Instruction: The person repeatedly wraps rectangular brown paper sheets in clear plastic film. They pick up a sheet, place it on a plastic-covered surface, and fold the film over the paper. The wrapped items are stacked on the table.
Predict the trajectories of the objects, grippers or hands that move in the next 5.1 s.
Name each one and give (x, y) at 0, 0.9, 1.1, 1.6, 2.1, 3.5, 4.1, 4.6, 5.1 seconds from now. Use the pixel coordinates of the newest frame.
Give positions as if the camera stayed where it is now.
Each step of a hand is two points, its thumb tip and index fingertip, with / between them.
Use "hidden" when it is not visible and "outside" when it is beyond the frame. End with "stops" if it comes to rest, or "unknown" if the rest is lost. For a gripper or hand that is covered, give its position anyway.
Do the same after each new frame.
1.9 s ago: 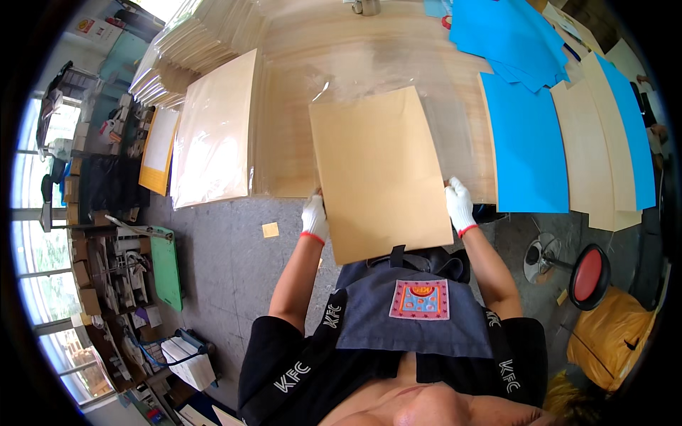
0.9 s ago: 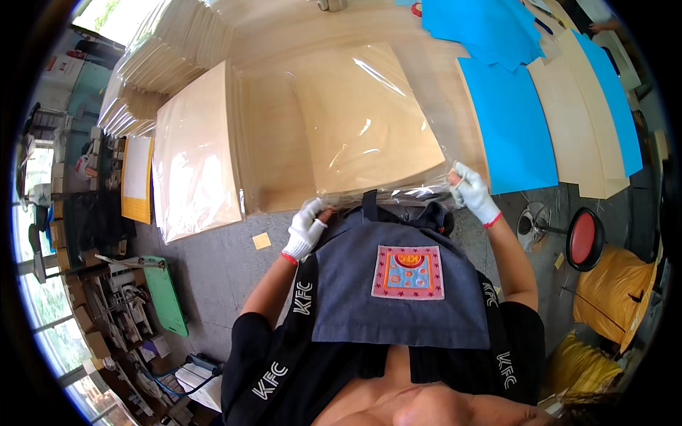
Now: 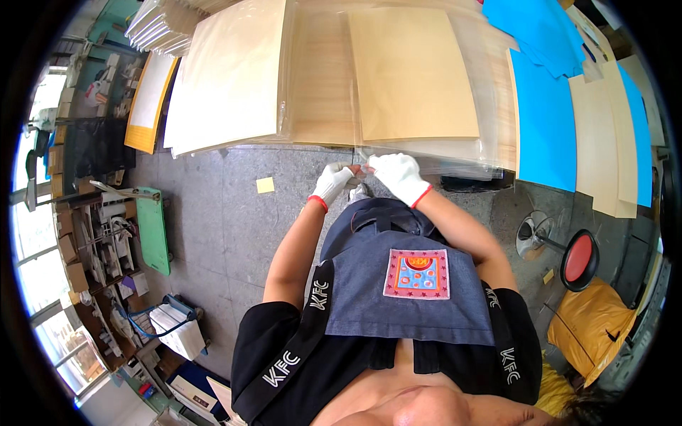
stack of brown paper sheets: (412, 75) (412, 75) (412, 75) (412, 75) (408, 89) (393, 72) (229, 71) (220, 60) (220, 60)
clear plastic sleeve: (412, 83) (410, 87) (419, 82) (417, 86) (405, 90) (394, 73) (230, 71) (220, 60) (220, 60)
left hand: (355, 167)/(359, 170) (343, 157)/(352, 147) (364, 160)/(373, 154) (343, 164)/(345, 160) (338, 142)/(341, 143) (337, 107)/(320, 85) (181, 136)/(178, 127) (169, 150)/(139, 155) (424, 92)/(421, 68)
right hand: (373, 169)/(377, 165) (481, 233)/(484, 225) (479, 170)/(476, 151) (470, 165)/(470, 159) (465, 143)/(470, 145) (455, 133)/(444, 123) (262, 101)/(284, 97) (448, 96)/(452, 94) (514, 127)/(529, 130)

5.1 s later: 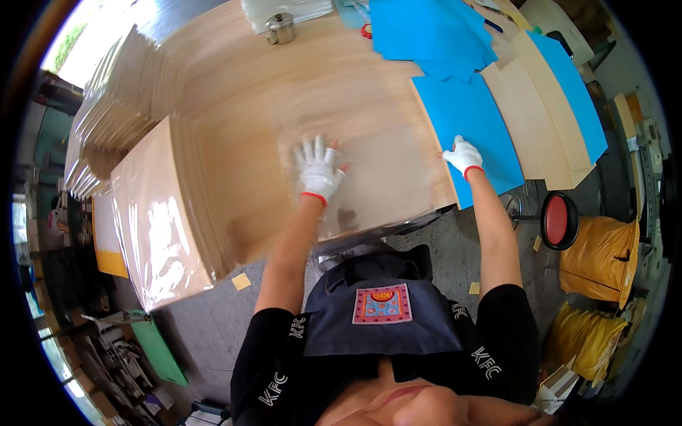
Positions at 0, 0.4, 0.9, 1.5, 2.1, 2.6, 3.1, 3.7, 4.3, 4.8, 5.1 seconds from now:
blue paper sheet: (468, 133) (469, 133) (467, 135) (452, 100) (416, 31) (426, 40) stops
stack of brown paper sheets: hidden hidden hidden (462, 148) (462, 148) (462, 148) (461, 140) (462, 190) (464, 210) (408, 249) (395, 271)
clear plastic sleeve: (354, 162) (354, 162) (354, 162) (354, 162) (354, 162) (354, 162) (354, 162) (354, 162) (354, 162) (354, 162) (346, 146)
left hand: (342, 165)/(331, 142) (329, 147)/(318, 126) (327, 148)/(317, 128) (329, 147)/(317, 127) (331, 164)/(319, 137) (328, 153)/(318, 131) (324, 137)/(310, 116) (448, 200)/(451, 198) (468, 264)/(456, 240) (356, 238)/(356, 227) (318, 214)/(322, 206)
right hand: (441, 153)/(457, 147) (439, 156)/(455, 155) (443, 154)/(452, 154) (467, 44)/(469, 51) outside (463, 131)/(466, 116) (469, 203)/(462, 204) (495, 259)/(486, 262) (498, 207)/(499, 199) (449, 256)/(448, 246) (424, 267)/(432, 253)

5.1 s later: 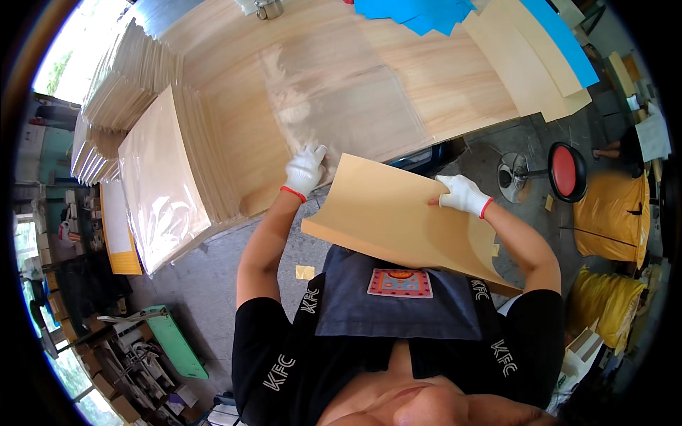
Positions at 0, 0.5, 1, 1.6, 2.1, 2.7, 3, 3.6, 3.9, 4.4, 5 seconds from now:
stack of brown paper sheets: (403, 218) (413, 198) (412, 180) (408, 163) (391, 153) (352, 166) (349, 161) (332, 123) (325, 102) stops
clear plastic sleeve: (341, 98) (337, 105) (338, 102) (333, 92) (331, 106) (314, 101) (323, 104) (329, 120) (326, 108) (329, 120) (334, 119)
left hand: (318, 163)/(322, 154) (304, 166)/(317, 157) (309, 168)/(303, 157) (313, 164)/(312, 167) (333, 155)/(331, 149) (289, 158)/(294, 156) (289, 179)/(296, 175) (297, 209)/(301, 211) (318, 215)/(314, 201) (301, 220)/(305, 222) (312, 219)/(319, 221)
right hand: (431, 203)/(438, 191) (441, 183)/(447, 176) (450, 171)/(458, 163) (448, 153)/(454, 145) (423, 130)/(434, 128) (385, 103)/(386, 98) (398, 123)/(397, 125) (416, 147)/(413, 149) (420, 160)/(422, 158) (422, 155)/(426, 158) (362, 166)/(345, 144)

